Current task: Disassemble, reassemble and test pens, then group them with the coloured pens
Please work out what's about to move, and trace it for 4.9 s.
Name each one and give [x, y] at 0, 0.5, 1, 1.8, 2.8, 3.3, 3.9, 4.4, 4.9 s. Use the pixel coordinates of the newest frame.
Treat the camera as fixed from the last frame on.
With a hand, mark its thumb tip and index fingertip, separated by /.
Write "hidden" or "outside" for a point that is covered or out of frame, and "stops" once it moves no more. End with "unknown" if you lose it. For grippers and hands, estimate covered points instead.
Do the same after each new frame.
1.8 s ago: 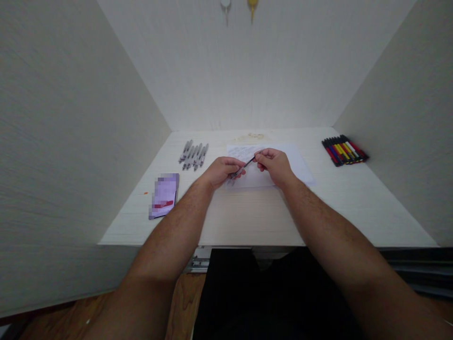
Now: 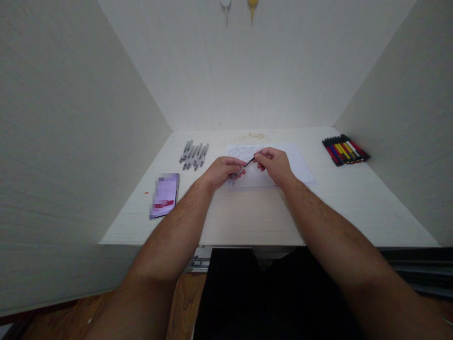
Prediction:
clear pen with black refill: [244, 167] [244, 163] [240, 159] [241, 160] [246, 164] stops
right hand: [254, 154]/[257, 158] [254, 160]/[252, 157] [254, 170]/[247, 170] [252, 170]/[258, 170] [257, 151]/[261, 151] [256, 153]/[260, 153] [255, 153]/[259, 154] [257, 154]/[259, 152] [259, 150]/[263, 153]

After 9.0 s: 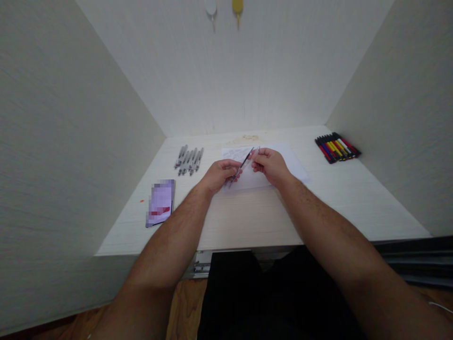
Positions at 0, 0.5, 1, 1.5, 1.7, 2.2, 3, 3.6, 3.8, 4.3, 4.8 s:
translucent pen barrel: [253, 154] [252, 155] [253, 155] [261, 148] [263, 147] [264, 148] [259, 153] [252, 158] [251, 159] stops
right hand: [250, 157]/[253, 157] [247, 157]/[252, 158] [248, 157]/[253, 157] [258, 148]/[260, 149] [264, 144]/[267, 144] [266, 144]/[269, 143] [261, 148]/[263, 146] [255, 154]/[257, 152] [254, 154]/[256, 152] [253, 155]/[254, 154] [252, 155]/[255, 157]

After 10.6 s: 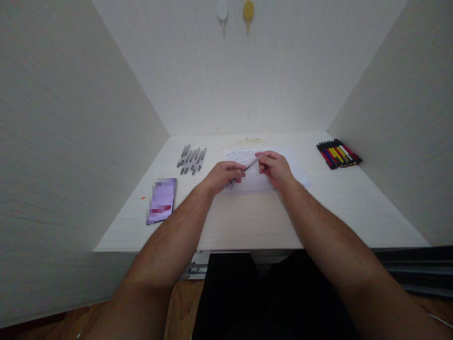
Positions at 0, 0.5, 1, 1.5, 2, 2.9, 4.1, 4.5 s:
clear pen with black refill: [246, 168] [247, 168] [248, 166] [262, 155] [258, 157] [263, 155] [253, 169] [252, 170]
left hand: [243, 175]/[245, 170] [244, 174]/[245, 169] [244, 171]/[246, 167] [243, 169]/[243, 166] [243, 170]/[242, 167] [238, 171]/[239, 165] [230, 173]/[236, 170] [230, 173]/[235, 170]
right hand: [257, 158]/[257, 156] [257, 158]/[257, 157] [253, 158]/[256, 163] [266, 149]/[266, 152] [264, 150]/[265, 154] [261, 151]/[262, 151] [241, 175]/[243, 177] [241, 176]/[245, 183]

